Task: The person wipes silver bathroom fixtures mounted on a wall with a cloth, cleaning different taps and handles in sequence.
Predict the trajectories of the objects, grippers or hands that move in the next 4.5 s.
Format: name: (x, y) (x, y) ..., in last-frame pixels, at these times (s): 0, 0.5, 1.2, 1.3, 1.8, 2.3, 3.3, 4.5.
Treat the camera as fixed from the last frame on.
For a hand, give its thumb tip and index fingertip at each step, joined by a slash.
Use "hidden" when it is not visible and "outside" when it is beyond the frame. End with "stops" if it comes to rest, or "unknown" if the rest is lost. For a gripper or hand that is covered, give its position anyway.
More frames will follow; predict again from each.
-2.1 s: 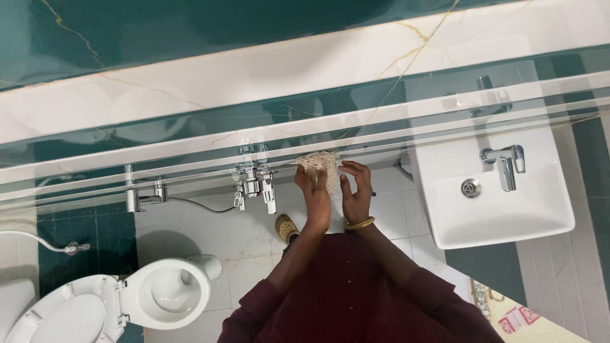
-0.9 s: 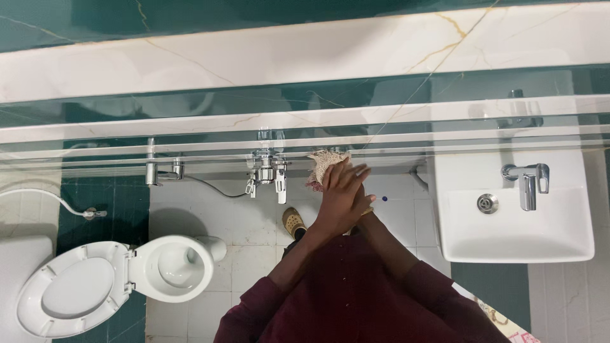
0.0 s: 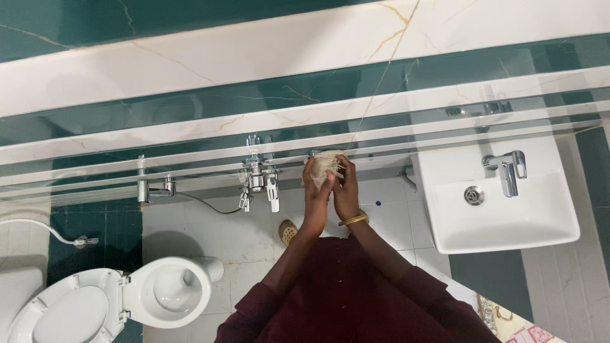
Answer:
beige woven cloth: (327, 168) (331, 165) (327, 170) (326, 171) (326, 175) (332, 175) (264, 179) (263, 172)
left hand: (330, 177)/(310, 159) (350, 189)/(315, 163) (354, 190)/(317, 165) (356, 192)/(319, 164) (310, 178)/(315, 171) (337, 182)/(322, 168) (261, 184)/(256, 175) (267, 182)/(259, 169)
right hand: (330, 173)/(337, 157) (333, 176)/(344, 162) (338, 182)/(338, 168) (339, 180)/(333, 172) (320, 179)/(333, 168) (347, 175)/(339, 177) (277, 177)/(274, 171) (275, 177)/(275, 171)

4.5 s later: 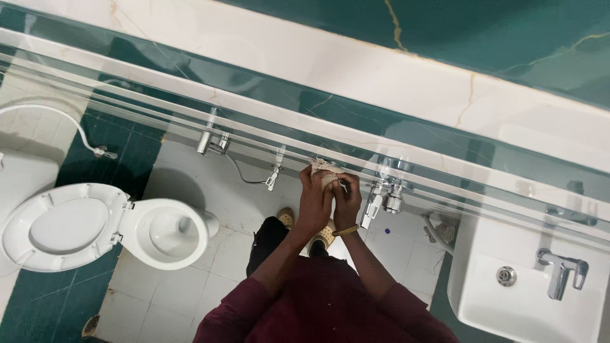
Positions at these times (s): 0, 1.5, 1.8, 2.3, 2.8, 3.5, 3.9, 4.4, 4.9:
beige woven cloth: (327, 173) (327, 179) (333, 182) (324, 176) (334, 183) (328, 180) (330, 182) (331, 193) (332, 184)
left hand: (328, 185)/(326, 170) (334, 191)/(325, 168) (342, 204)/(337, 173) (330, 196)/(318, 165) (345, 211)/(336, 175) (334, 197)/(329, 174) (335, 194)/(323, 172) (325, 183)/(324, 179) (332, 194)/(331, 175)
right hand: (335, 183)/(337, 177) (336, 183)/(345, 177) (344, 184)/(347, 179) (327, 183)/(332, 168) (346, 186)/(350, 178) (334, 186)/(342, 173) (343, 188)/(350, 179) (346, 191)/(342, 186) (342, 177)/(332, 181)

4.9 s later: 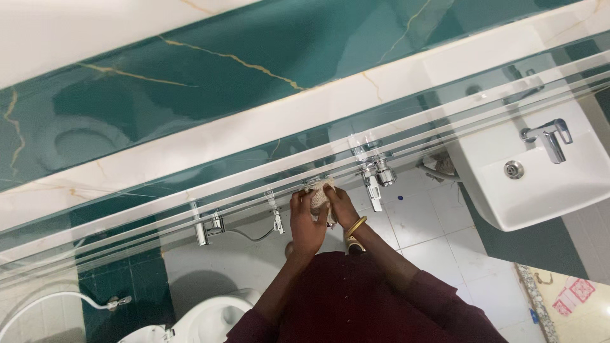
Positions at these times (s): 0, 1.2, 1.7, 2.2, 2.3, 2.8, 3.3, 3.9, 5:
beige woven cloth: (321, 195) (316, 204) (317, 195) (319, 199) (314, 200) (319, 201) (315, 205) (327, 208) (327, 197)
left hand: (327, 204)/(315, 190) (309, 208)/(309, 201) (311, 210)/(312, 203) (305, 208)/(296, 195) (303, 207)/(295, 196) (309, 200)/(303, 188) (308, 205)/(279, 201) (309, 218)/(290, 212) (310, 201)/(290, 187)
right hand: (325, 184)/(320, 191) (308, 206)/(313, 195) (309, 212)/(309, 197) (333, 182)/(321, 182) (324, 181)/(322, 183) (320, 190)/(316, 183) (325, 184)/(310, 191) (330, 188)/(316, 185) (329, 204)/(322, 185)

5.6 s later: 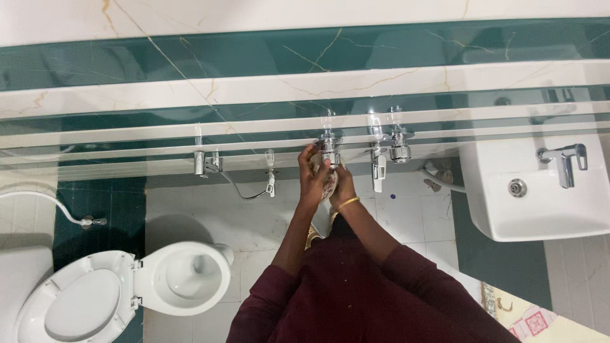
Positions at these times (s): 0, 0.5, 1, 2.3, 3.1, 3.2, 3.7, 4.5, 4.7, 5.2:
beige woven cloth: (327, 181) (333, 155) (332, 153) (342, 175) (336, 180) (342, 175) (342, 167) (303, 180) (330, 189) (327, 184)
left hand: (329, 161)/(312, 145) (325, 168)/(314, 147) (324, 166)/(313, 147) (324, 164)/(308, 148) (326, 160)/(301, 144) (326, 161)/(301, 145) (324, 162)/(307, 143) (286, 172)/(282, 164) (308, 165)/(298, 154) (325, 164)/(309, 151)
right hand: (336, 164)/(325, 157) (333, 162)/(333, 153) (328, 167)/(325, 155) (345, 169)/(343, 158) (350, 158)/(337, 153) (357, 162)/(342, 160) (334, 184)/(332, 173) (298, 196)/(301, 190) (343, 170)/(331, 170) (348, 171)/(328, 169)

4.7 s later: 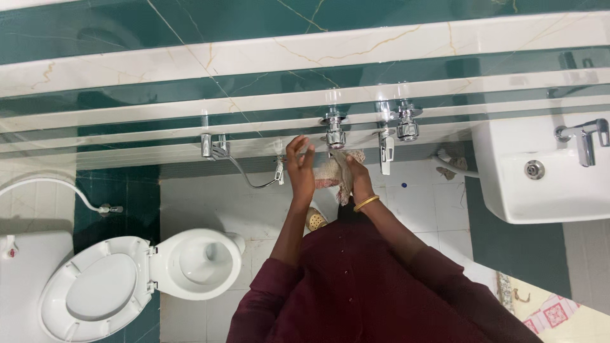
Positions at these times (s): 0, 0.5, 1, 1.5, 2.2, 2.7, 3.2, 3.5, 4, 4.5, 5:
beige woven cloth: (335, 172) (333, 167) (358, 158) (334, 157) (333, 158) (334, 161) (335, 161) (334, 160) (336, 158) (335, 158) (337, 173)
left hand: (313, 148)/(303, 137) (329, 146)/(314, 134) (290, 191)/(287, 184) (290, 199)/(290, 192) (338, 161)/(334, 150) (331, 154)/(325, 151) (330, 154)/(324, 144) (331, 155)/(325, 150) (330, 157)/(323, 149) (329, 157)/(323, 160) (330, 161)/(324, 152)
right hand: (349, 152)/(337, 154) (353, 153)/(333, 152) (367, 156)/(390, 141) (329, 180)/(329, 170) (334, 175)/(331, 164) (335, 154)/(339, 149) (338, 151)/(340, 147) (337, 153)/(340, 153) (335, 156)/(338, 154) (331, 158)/(335, 156) (339, 162)/(341, 159)

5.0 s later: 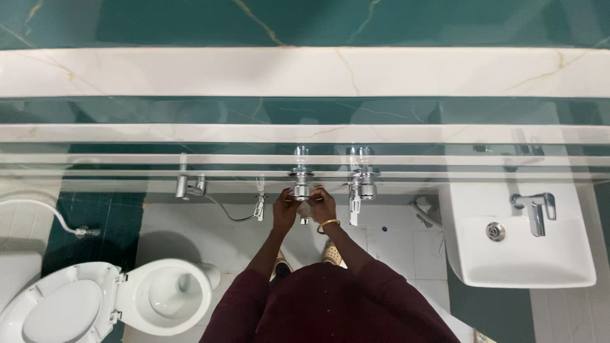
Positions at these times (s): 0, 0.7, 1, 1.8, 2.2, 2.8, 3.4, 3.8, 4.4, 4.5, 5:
left hand: (298, 197)/(294, 187) (304, 193)/(298, 185) (304, 191)/(297, 183) (303, 195)/(296, 184) (302, 193)/(296, 182) (303, 192)/(296, 180) (302, 193)/(295, 182) (301, 191)/(296, 179) (303, 194)/(294, 181) (302, 194)/(293, 181) (297, 214)/(294, 205)
right hand: (308, 197)/(309, 194) (310, 194)/(313, 192) (313, 193)/(314, 187) (312, 196)/(314, 196) (309, 193)/(314, 194) (311, 194)/(314, 193) (311, 193)/(313, 192) (311, 191)/(312, 188) (308, 194)/(311, 192) (309, 194)/(311, 193) (309, 215)/(310, 213)

